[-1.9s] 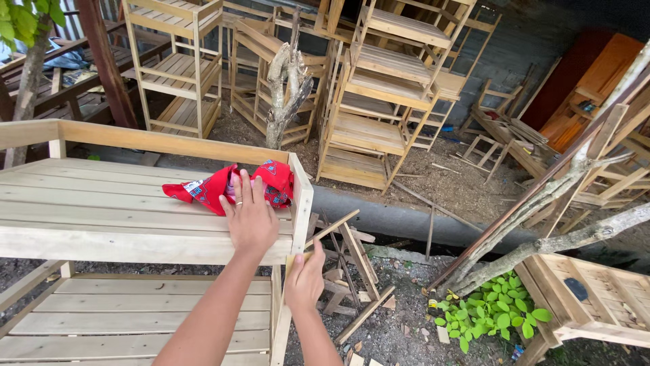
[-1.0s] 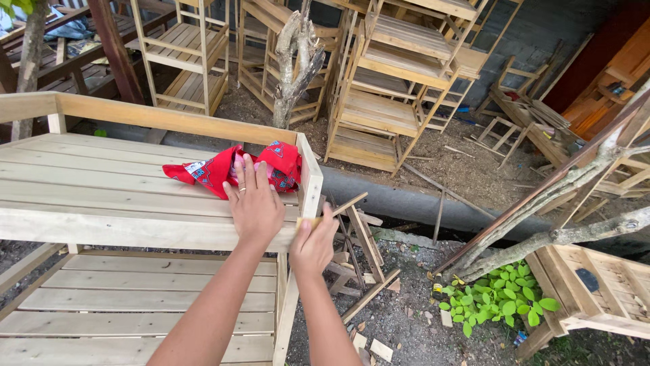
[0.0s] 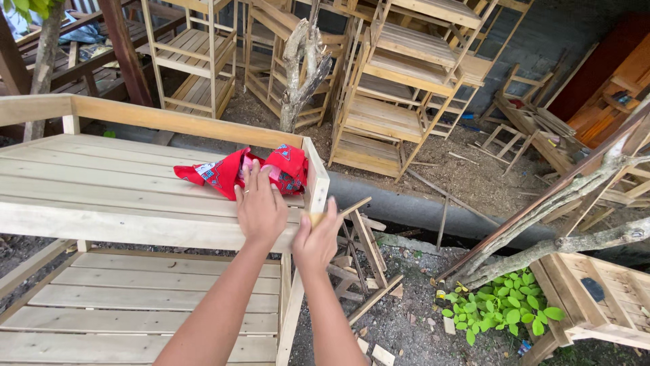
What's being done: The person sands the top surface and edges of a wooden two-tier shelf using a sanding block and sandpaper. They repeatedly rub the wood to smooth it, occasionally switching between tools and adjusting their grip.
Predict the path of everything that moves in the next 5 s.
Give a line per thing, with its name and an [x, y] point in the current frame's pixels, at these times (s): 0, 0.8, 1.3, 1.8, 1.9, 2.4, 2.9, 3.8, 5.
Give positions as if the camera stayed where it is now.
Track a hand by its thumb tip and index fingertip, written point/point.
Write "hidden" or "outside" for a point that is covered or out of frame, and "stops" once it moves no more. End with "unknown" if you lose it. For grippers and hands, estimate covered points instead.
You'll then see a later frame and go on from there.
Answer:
sandpaper piece with yellow backing: [316, 219] [308, 242] [311, 227] [315, 214] [322, 180] [311, 224] [327, 231] [319, 199] [318, 148]
right hand: [305, 215]/[335, 198] [298, 236]/[326, 219] [301, 225]/[329, 208] [308, 209]/[334, 192] [320, 177]/[346, 160] [301, 220]/[328, 203] [315, 225]/[345, 212] [313, 186]/[322, 188] [336, 132]/[354, 114]

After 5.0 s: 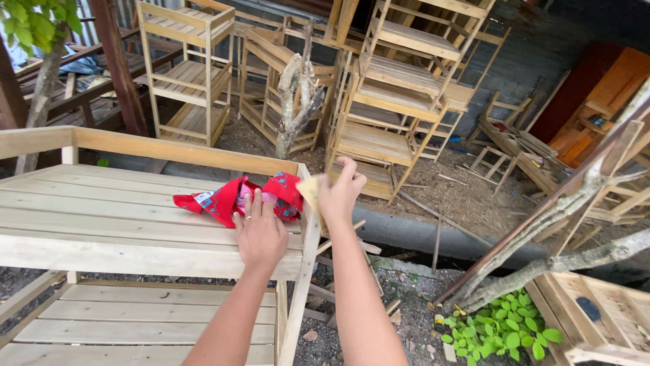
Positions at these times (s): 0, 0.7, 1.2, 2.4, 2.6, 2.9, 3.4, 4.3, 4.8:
sandpaper piece with yellow backing: [311, 191] [304, 196] [312, 190] [341, 190] [325, 265] [337, 201] [330, 213] [303, 208] [304, 209]
left hand: [273, 219]/[270, 202] [276, 219]/[272, 200] [285, 214]/[279, 193] [287, 217]/[291, 183] [289, 213]/[281, 181] [289, 214]/[279, 184] [281, 226]/[282, 202] [273, 231]/[273, 210] [271, 233]/[272, 214]
right hand: [325, 178]/[340, 162] [308, 200]/[311, 201] [318, 199]/[318, 193] [339, 211]/[338, 202] [321, 265]/[330, 248] [333, 220]/[338, 205] [325, 231]/[331, 216] [306, 220]/[308, 207] [307, 216]/[310, 212]

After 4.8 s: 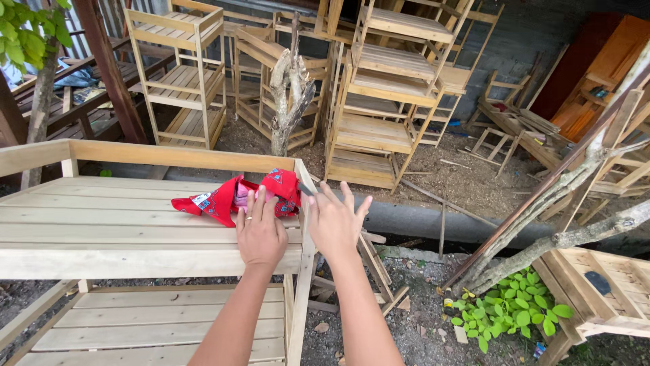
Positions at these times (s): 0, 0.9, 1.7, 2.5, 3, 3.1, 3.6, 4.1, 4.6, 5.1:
sandpaper piece with yellow backing: [307, 190] [337, 209] [270, 195] [303, 193] [310, 187] [316, 184] [316, 185] [313, 195] [307, 200] [294, 199]
left hand: [275, 219]/[274, 199] [277, 219]/[276, 200] [274, 195]/[273, 197] [305, 201]/[309, 200] [311, 192]/[309, 180] [314, 194]/[313, 183] [310, 201]/[309, 184] [309, 209]/[307, 193] [301, 215]/[300, 197] [294, 207]/[295, 207]
right hand: [311, 197]/[313, 193] [347, 212]/[337, 214] [327, 215]/[316, 188] [324, 221]/[314, 188] [321, 219]/[319, 188] [319, 217]/[320, 188] [316, 221]/[317, 193] [311, 223]/[314, 200] [304, 227]/[306, 203] [308, 242]/[306, 202]

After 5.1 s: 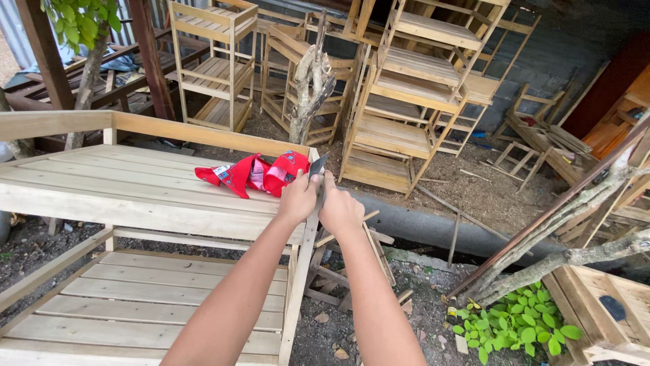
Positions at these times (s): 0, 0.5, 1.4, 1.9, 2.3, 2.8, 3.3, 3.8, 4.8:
sandpaper piece with yellow backing: [318, 166] [309, 168] [270, 200] [268, 182] [248, 201] [223, 224] [253, 244] [303, 254] [308, 250]
left hand: [318, 173]/[318, 176] [313, 177]/[311, 198] [268, 195]/[274, 192] [204, 198]/[204, 187] [169, 210]/[177, 194] [169, 221]/[178, 208] [197, 208]/[201, 189] [216, 208]/[223, 193] [186, 201]/[192, 181]
right hand: [328, 210]/[330, 169] [325, 207]/[328, 172] [292, 193]/[295, 155] [276, 195]/[278, 183] [187, 224]/[184, 210] [227, 240]/[222, 217] [256, 255]/[248, 235] [307, 260]/[298, 243] [265, 235]/[269, 217]

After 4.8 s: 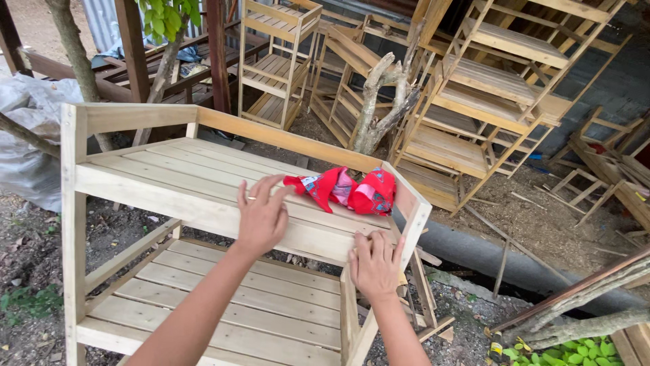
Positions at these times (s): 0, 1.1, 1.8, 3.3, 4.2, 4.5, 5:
sandpaper piece with yellow backing: [400, 277] [283, 239] [293, 243] [250, 236] [316, 260] [255, 233] [274, 240]
left hand: [281, 208]/[291, 188] [240, 225]/[242, 219] [208, 190]/[211, 176] [196, 193]/[206, 184] stops
right hand: [352, 252]/[358, 234] [245, 225]/[244, 200] [279, 248]/[269, 227] [239, 245]/[229, 224] [299, 261]/[289, 240] [237, 237]/[234, 217] [259, 244]/[251, 220]

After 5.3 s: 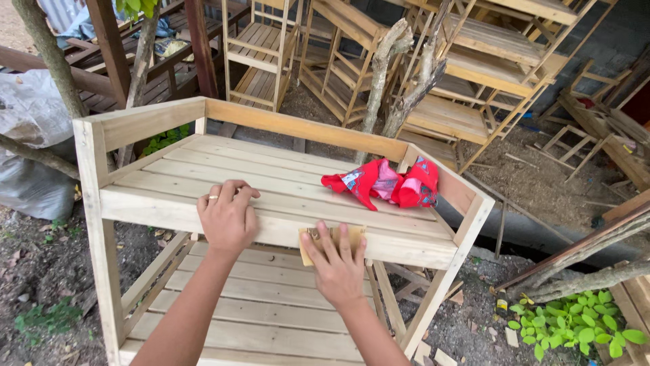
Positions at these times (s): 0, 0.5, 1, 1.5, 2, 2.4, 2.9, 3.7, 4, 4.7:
sandpaper piece with yellow backing: [332, 244] [314, 240] [312, 231] [336, 239] [305, 241] [423, 257] [328, 253] [415, 260] [416, 268] [390, 266]
left hand: [244, 205]/[254, 196] [244, 206]/[254, 196] [245, 204]/[254, 194] [245, 204]/[255, 195] [246, 204]/[255, 195] [242, 207]/[253, 197] [286, 220]/[298, 203] [352, 239]/[356, 223] [353, 243]/[361, 225] [345, 242]/[349, 229]
right hand: [317, 253]/[303, 230] [303, 252]/[293, 226] [295, 244]/[293, 216] [323, 252]/[317, 225] [290, 247]/[278, 225] [395, 258]/[402, 233] [319, 262]/[304, 243] [401, 267]/[418, 254] [380, 268]/[411, 256] [380, 269]/[386, 251]

